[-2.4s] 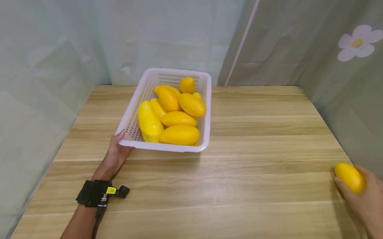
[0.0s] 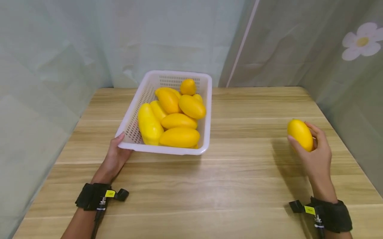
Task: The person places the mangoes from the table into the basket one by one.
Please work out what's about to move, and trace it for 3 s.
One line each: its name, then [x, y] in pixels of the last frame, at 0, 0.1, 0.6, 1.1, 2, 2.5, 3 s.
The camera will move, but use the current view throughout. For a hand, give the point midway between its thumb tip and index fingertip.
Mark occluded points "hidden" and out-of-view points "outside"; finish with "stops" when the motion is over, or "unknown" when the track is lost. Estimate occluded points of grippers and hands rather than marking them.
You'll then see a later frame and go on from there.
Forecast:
yellow mango: [300, 135] [300, 133] [303, 127] [299, 119] [285, 111] [284, 109] [289, 102]
right hand: [294, 132] [293, 130] [295, 124] [291, 115] [277, 107] [276, 104] [281, 97]

